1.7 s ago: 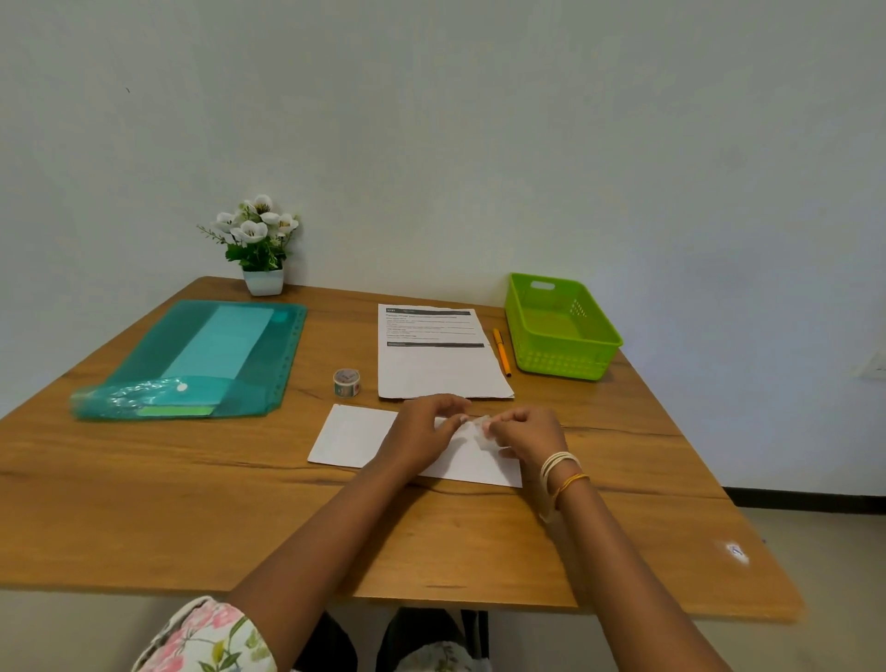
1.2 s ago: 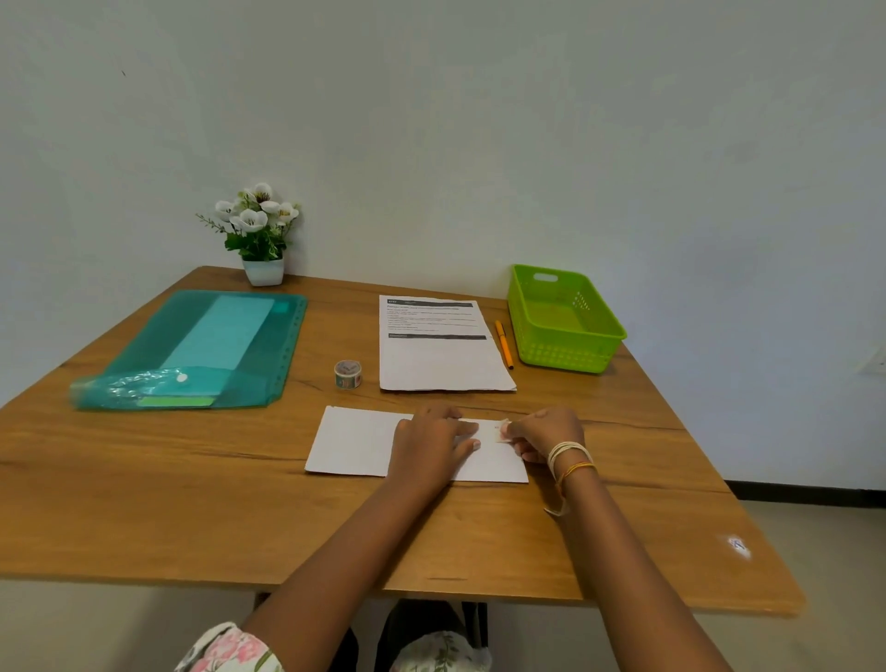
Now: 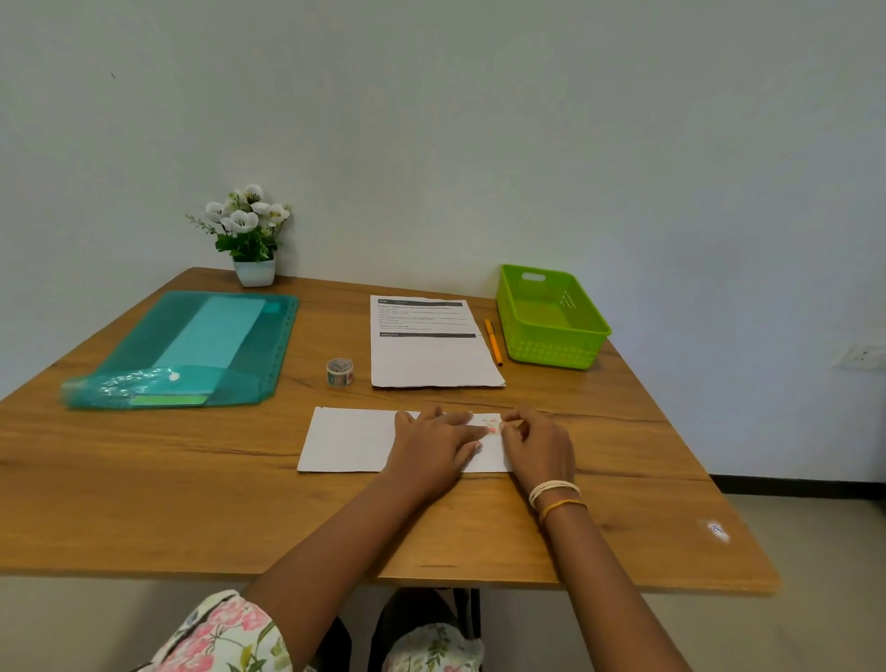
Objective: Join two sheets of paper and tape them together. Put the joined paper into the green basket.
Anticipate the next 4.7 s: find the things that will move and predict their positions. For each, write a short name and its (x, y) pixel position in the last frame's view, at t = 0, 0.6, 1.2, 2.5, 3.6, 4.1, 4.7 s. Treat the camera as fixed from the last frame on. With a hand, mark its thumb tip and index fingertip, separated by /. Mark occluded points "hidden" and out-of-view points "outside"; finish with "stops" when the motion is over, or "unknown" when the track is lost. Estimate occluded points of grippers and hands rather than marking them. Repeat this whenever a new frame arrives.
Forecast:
white envelope: (401, 441) (401, 441) (401, 441) (434, 502) (547, 314) (555, 297) (539, 306)
small pink-and-white tape piece: (490, 425) (490, 428) (484, 424) (456, 388) hidden hidden hidden
left hand: (478, 438)/(485, 422) (491, 424)/(482, 411) (484, 422)/(477, 412) (454, 409)/(425, 409) (526, 347)/(521, 346) (543, 316)/(530, 311) (507, 339)/(508, 327)
right hand: (507, 425)/(501, 421) (492, 427)/(491, 419) (486, 421)/(486, 416) (489, 415)/(510, 402) (557, 340)/(550, 331) (571, 308)/(573, 303) (543, 317)/(551, 309)

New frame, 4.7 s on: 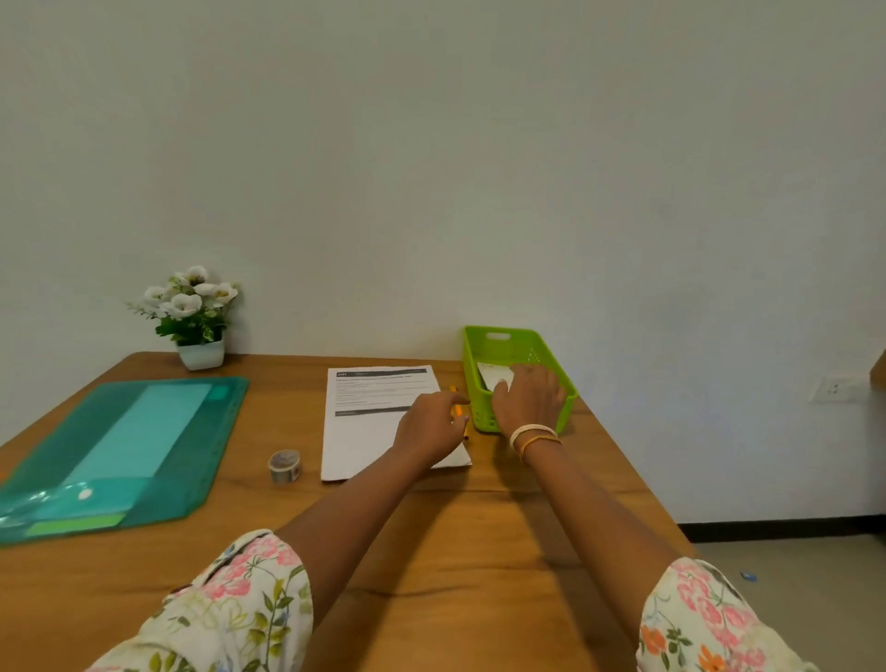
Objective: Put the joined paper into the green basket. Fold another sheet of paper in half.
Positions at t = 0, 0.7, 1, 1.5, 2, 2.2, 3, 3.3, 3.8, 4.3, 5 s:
printed sheet of paper: (383, 414) (383, 414) (375, 417) (354, 426) (361, 497) (372, 534) (384, 527) (413, 522) (412, 524) (410, 527) (400, 547)
left hand: (467, 415)/(468, 401) (298, 489)/(299, 468) (295, 473)/(297, 454) (284, 476)/(288, 464) (219, 474)/(232, 465) (245, 502)/(244, 487) (235, 498)/(243, 470) (295, 523)/(303, 501) (311, 547)/(316, 494) (257, 527)/(279, 523) (329, 519)/(342, 501)
right hand: (504, 387)/(512, 376) (344, 470)/(343, 463) (352, 463)/(357, 466) (414, 474)/(412, 455) (468, 533)/(462, 546) (498, 549)/(482, 562) (322, 575)/(335, 528) (358, 523)/(349, 515) (353, 549)/(354, 511) (356, 545)/(354, 514) (349, 493)/(329, 517)

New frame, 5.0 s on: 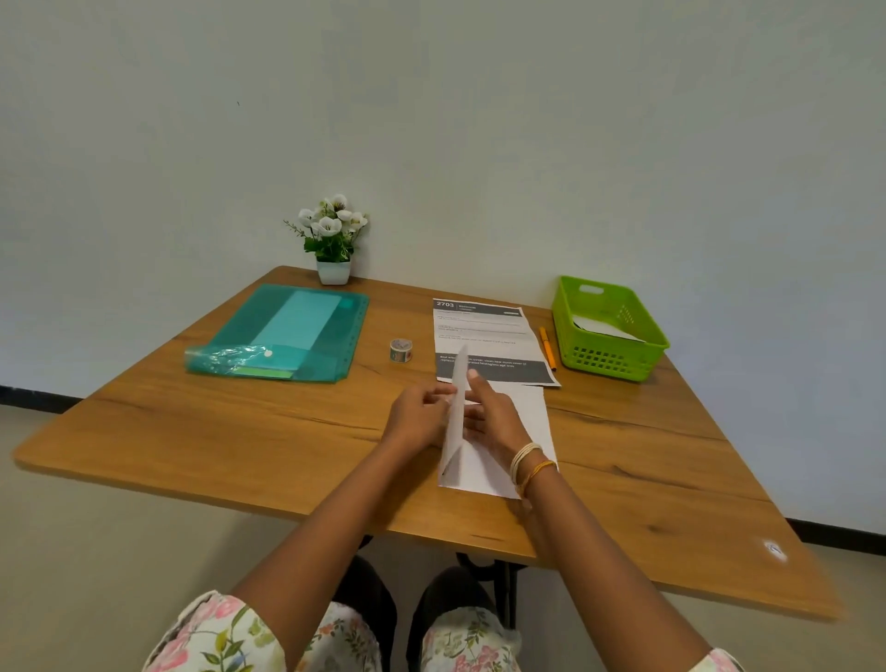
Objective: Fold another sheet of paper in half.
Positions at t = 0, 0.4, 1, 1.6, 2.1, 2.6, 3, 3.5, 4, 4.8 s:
printed sheet of paper: (496, 435) (501, 436) (493, 435) (495, 434) (480, 401) (485, 425) (475, 421) (474, 420) (500, 414) (512, 408)
left hand: (447, 397)/(456, 388) (459, 426)/(459, 409) (450, 398)/(460, 412) (422, 392)/(431, 385) (426, 400)/(420, 368) (437, 406)/(440, 388) (452, 424)/(459, 395) (432, 418)/(429, 387) (436, 419)/(424, 383) (317, 373)/(298, 348)
right hand: (467, 379)/(449, 395) (473, 421)/(491, 405) (483, 413)/(486, 403) (451, 400)/(464, 418) (476, 415)/(476, 397) (501, 411)/(492, 398) (469, 417)/(470, 395) (513, 428)/(520, 401) (472, 420)/(488, 394) (367, 400)/(368, 386)

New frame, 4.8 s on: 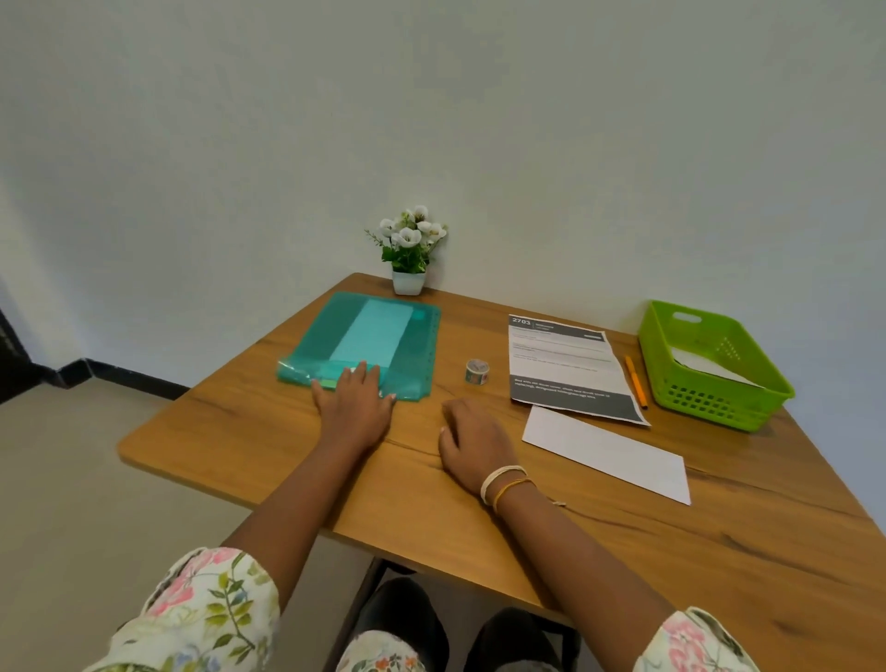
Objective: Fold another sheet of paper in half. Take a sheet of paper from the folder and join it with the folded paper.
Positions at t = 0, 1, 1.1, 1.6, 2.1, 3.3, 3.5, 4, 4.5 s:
teal plastic folder: (367, 344) (398, 373) (399, 375) (400, 376) (399, 378) (411, 372) (408, 369) (415, 364) (410, 361)
white envelope with yellow strip: hidden (402, 362) (402, 362) (403, 363) (411, 362) (417, 373) (428, 376) (527, 306) (448, 373)
left hand: (392, 390)/(374, 362) (354, 382)/(353, 389) (373, 406)/(359, 385) (356, 385)/(350, 379) (354, 383)/(351, 379) (366, 403)/(367, 385) (360, 387)/(366, 392) (370, 389)/(358, 374) (440, 419)/(433, 387)
right hand: (444, 426)/(444, 410) (437, 433)/(427, 425) (434, 449)/(425, 438) (424, 406)/(423, 405) (407, 398)/(410, 403) (418, 388)/(427, 389) (457, 343)/(463, 342) (599, 260)/(609, 266) (505, 412)/(494, 395)

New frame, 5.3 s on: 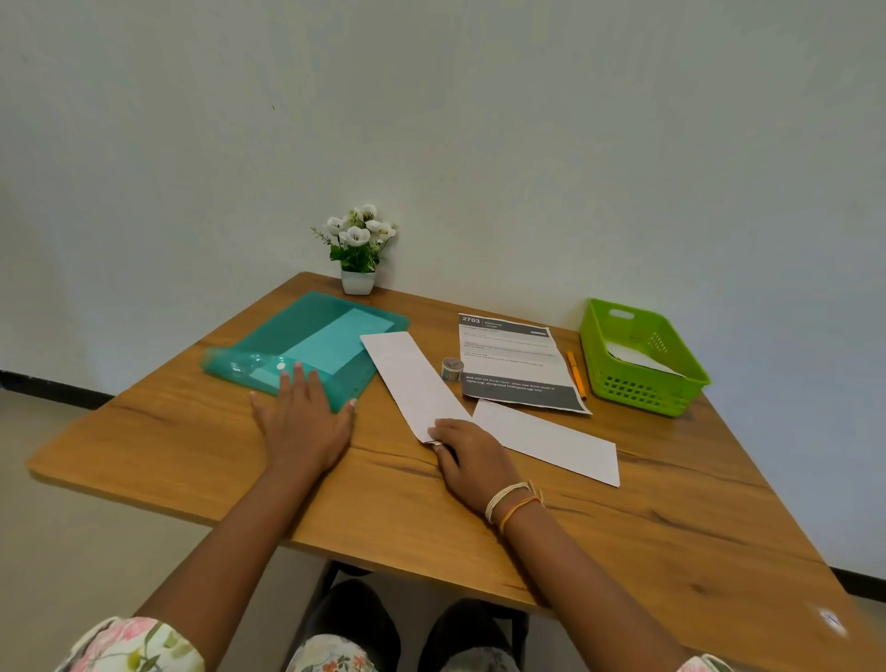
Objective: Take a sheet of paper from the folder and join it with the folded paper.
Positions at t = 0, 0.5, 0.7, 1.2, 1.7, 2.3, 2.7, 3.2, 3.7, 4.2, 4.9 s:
printed sheet of paper: (547, 441) (538, 441) (538, 445) (552, 463) (543, 481) (524, 459) (518, 465) (503, 488) (485, 451) (472, 440) (456, 434)
left hand: (351, 396)/(310, 368) (451, 440)/(448, 412) (453, 435)/(448, 412) (445, 430)/(442, 418) (445, 420)/(443, 417) (446, 416)/(445, 411) (452, 420)/(451, 411) (455, 427)/(455, 424) (450, 423)/(450, 416) (446, 417)/(445, 410) (436, 406)/(435, 405)
right hand: (437, 442)/(429, 424) (518, 428)/(528, 400) (517, 447)/(546, 424) (525, 429)/(542, 434) (507, 457)/(526, 457) (489, 441)/(506, 445) (477, 432)/(497, 442) (471, 431)/(496, 431) (487, 436)/(499, 426) (473, 440)/(475, 425) (466, 427)/(462, 418)

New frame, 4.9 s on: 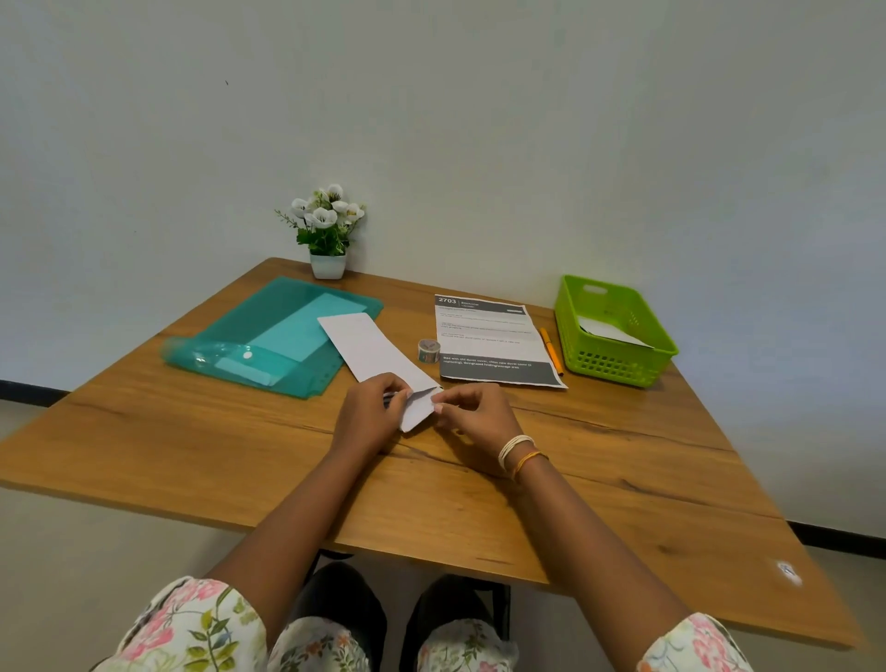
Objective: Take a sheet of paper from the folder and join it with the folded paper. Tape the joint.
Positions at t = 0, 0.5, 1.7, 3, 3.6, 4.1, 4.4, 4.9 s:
small roll of patterned tape: (428, 351) (428, 351) (428, 351) (428, 351) (421, 367) (416, 374) (421, 379) (415, 381)
left hand: (408, 388)/(407, 386) (411, 394)/(413, 391) (426, 420)/(428, 394) (413, 385)/(410, 367) (416, 373)/(409, 362) (413, 386)/(411, 376) stops
right hand: (438, 407)/(434, 398) (432, 406)/(443, 402) (442, 412)/(448, 396) (441, 369)/(438, 367) (430, 384)/(428, 375) (427, 380)/(434, 359) (435, 373)/(429, 367) (454, 367)/(448, 372)

